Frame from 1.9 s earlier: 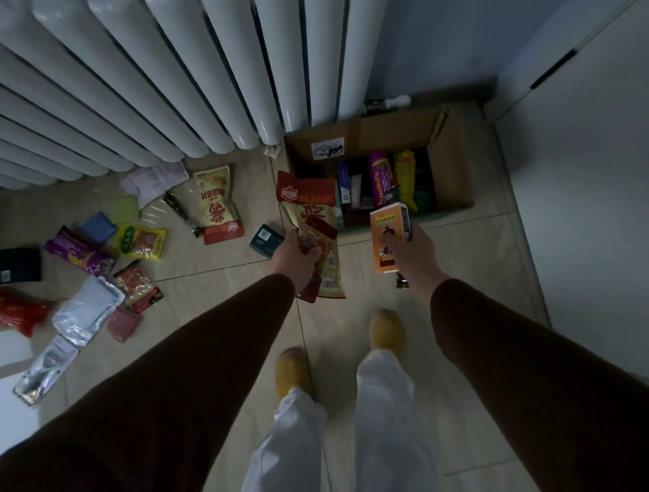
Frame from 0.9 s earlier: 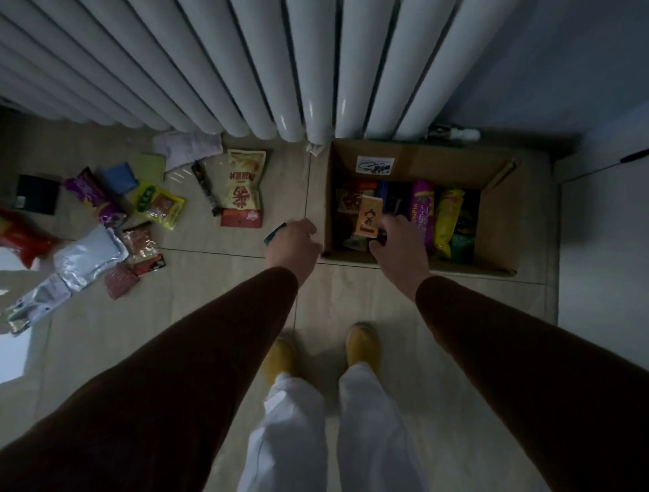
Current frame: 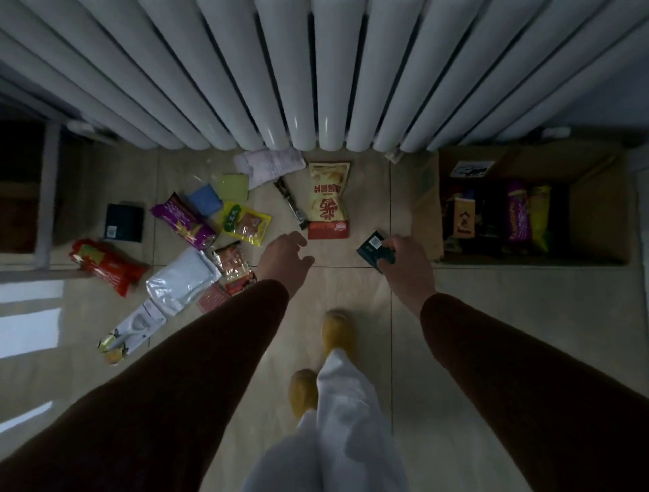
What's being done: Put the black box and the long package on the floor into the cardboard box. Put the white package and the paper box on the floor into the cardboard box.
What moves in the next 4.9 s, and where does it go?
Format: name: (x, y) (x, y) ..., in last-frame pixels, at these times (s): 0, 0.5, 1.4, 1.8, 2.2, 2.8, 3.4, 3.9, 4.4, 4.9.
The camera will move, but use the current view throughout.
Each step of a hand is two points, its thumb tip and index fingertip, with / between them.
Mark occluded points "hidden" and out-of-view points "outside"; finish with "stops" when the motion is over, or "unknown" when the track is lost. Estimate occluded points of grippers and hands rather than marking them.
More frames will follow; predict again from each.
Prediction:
black box with barcode: (375, 250) (375, 250) (346, 239) (318, 206) (318, 208) (348, 229) (449, 215) (520, 214) (493, 203) (493, 203)
beige and red chip bag: (329, 200) (329, 200) (329, 200) (329, 181) (334, 185) (369, 203) (478, 187) (554, 186) (548, 205) (548, 205)
long black stick packet: (291, 203) (291, 203) (296, 192) (280, 162) (291, 169) (306, 193) (402, 178) (489, 183) hidden hidden
long white printed packet: (269, 165) (269, 165) (269, 165) (279, 167) (287, 179) (303, 193) (392, 193) (462, 202) stops
left hand: (311, 256)/(304, 245) (288, 223)/(288, 212) (285, 197)/(287, 189) (273, 166)/(265, 166) (287, 175)/(278, 174) (300, 204)/(294, 196) (404, 190)/(397, 172) (494, 192)/(474, 158) (426, 199)/(422, 185) (273, 259)/(269, 238)
right hand: (382, 260)/(383, 245) (365, 249)/(376, 232) (335, 235)/(348, 230) (313, 195)/(334, 188) (312, 194)/(322, 195) (342, 210)/(355, 205) (446, 191)/(468, 184) (535, 191)/(570, 175) (469, 198)/(471, 186) (320, 243)/(323, 227)

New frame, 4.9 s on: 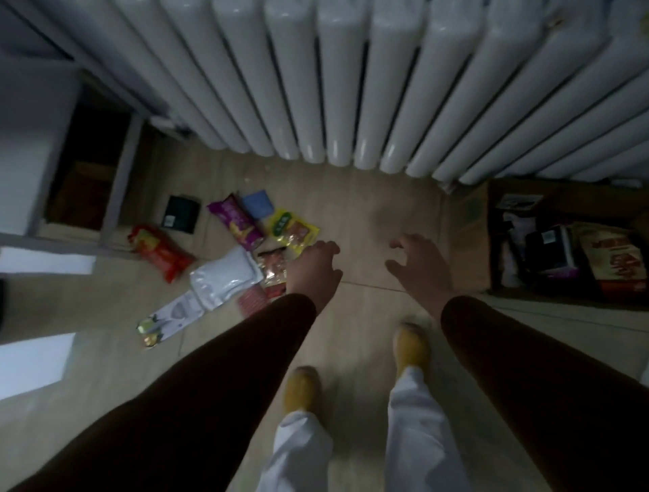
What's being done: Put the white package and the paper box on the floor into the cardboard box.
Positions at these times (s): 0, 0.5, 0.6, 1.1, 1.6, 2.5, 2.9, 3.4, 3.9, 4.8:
long white carded package: (170, 318) (170, 318) (170, 318) (170, 318) (170, 318) (177, 309) (179, 290) (225, 279) (294, 278) (250, 302)
white plastic pouch: (225, 277) (225, 277) (225, 277) (225, 277) (225, 277) (221, 280) (236, 295) (233, 324) (284, 334) (290, 361)
small clear and red snack packet: (273, 271) (273, 271) (273, 271) (273, 271) (273, 271) (273, 271) (273, 271) (273, 271) (276, 289) (248, 321)
left hand: (338, 270)/(336, 249) (221, 324)/(219, 305) (204, 332)/(202, 311) (99, 365)/(102, 343) (126, 335)/(127, 318) (163, 321)/(162, 307) (167, 306)/(165, 285) (211, 294)/(210, 285) (274, 280)/(282, 262) (231, 306)/(228, 308)
right hand: (387, 261)/(391, 246) (275, 312)/(281, 294) (254, 321)/(262, 301) (161, 352)/(173, 332) (187, 305)/(190, 289) (216, 274)/(220, 265) (223, 291)/(243, 292) (223, 319)/(235, 329) (273, 325)/(285, 333) (273, 362)/(287, 363)

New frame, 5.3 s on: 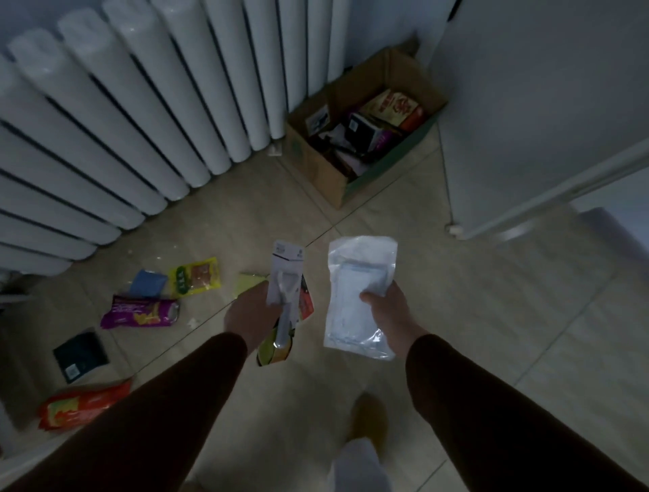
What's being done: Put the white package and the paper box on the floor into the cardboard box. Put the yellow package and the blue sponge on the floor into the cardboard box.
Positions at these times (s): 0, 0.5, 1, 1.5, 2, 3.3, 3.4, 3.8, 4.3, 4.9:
green sponge: (249, 283) (249, 283) (249, 283) (249, 283) (249, 283) (249, 283) (245, 288) (253, 302) (205, 281) (175, 280)
long white carded package: (283, 299) (330, 205) (327, 138) (330, 149) stops
white plastic pouch: (360, 296) (395, 197) (375, 118) (352, 125) stops
small clear and red snack packet: (303, 300) (354, 190) (349, 120) hidden hidden hidden hidden hidden hidden hidden
yellow snack packet: (195, 277) (195, 277) (195, 277) (195, 277) (195, 277) (195, 277) (195, 277) (195, 277) (185, 279) (154, 271)
blue sponge: (148, 284) (148, 284) (148, 284) (148, 284) (148, 284) (148, 284) (148, 284) (141, 281) (159, 283) (87, 285)
left hand: (280, 295)/(276, 306) (337, 177)/(336, 190) (335, 107)/(332, 115) (318, 149)/(310, 143) (226, 233)/(221, 220) (155, 292)/(155, 283) (162, 291)/(162, 284) (162, 287)/(163, 279) (145, 290)/(132, 277) (72, 294)/(68, 296)
right hand: (361, 293)/(367, 283) (398, 178)/(403, 175) (376, 98)/(383, 96) (358, 125)/(355, 119) (267, 200)/(263, 190) (226, 288)/(230, 273) (235, 289)/(240, 272) (246, 295)/(250, 281) (196, 281)/(202, 263) (157, 281)/(172, 276)

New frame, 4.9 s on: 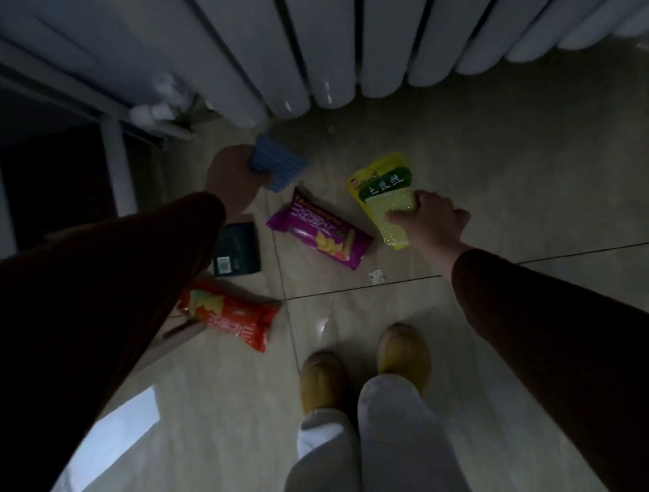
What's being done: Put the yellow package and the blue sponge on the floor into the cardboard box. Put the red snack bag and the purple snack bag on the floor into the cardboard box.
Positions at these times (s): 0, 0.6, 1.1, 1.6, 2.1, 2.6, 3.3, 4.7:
green sponge: (391, 212) (327, 253) (328, 256) (399, 287) outside outside outside outside
yellow snack packet: (383, 191) (315, 233) (317, 236) (393, 251) outside outside outside outside
blue sponge: (277, 162) (239, 251) (258, 251) (307, 287) (576, 349) outside outside outside
black box with barcode: (236, 249) (236, 249) (239, 238) (297, 263) outside outside outside outside
left hand: (269, 176)/(260, 174) (232, 260)/(217, 255) (263, 255)/(230, 254) (305, 316)/(273, 283) outside outside outside outside
right hand: (387, 211)/(404, 210) (311, 255)/(322, 245) (315, 256)/(330, 242) (396, 299)/(415, 288) outside outside outside outside

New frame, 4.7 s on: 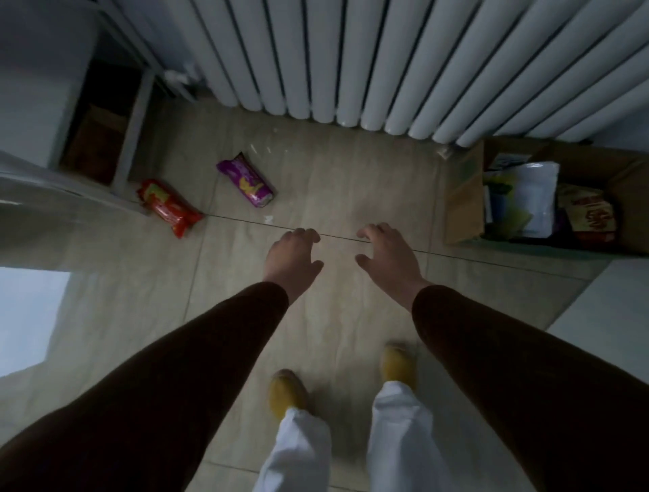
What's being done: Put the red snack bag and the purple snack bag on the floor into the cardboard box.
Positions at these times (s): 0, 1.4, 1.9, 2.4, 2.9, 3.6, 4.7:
red snack bag: (169, 207) (169, 207) (168, 209) (187, 192) (237, 194) (407, 253) (554, 195)
purple snack bag: (245, 180) (245, 180) (245, 176) (244, 187) (298, 223) (466, 282) (622, 208)
left hand: (319, 258)/(317, 234) (157, 200)/(141, 195) (175, 196)/(163, 210) (194, 193)/(179, 185) (239, 201)/(227, 180) (422, 269)/(403, 237) (588, 201)/(544, 183)
right hand: (359, 254)/(360, 233) (211, 182)/(226, 169) (236, 185)/(252, 174) (232, 193)/(250, 188) (269, 227)/(301, 228) (450, 290)/(483, 296) (626, 213)/(646, 210)

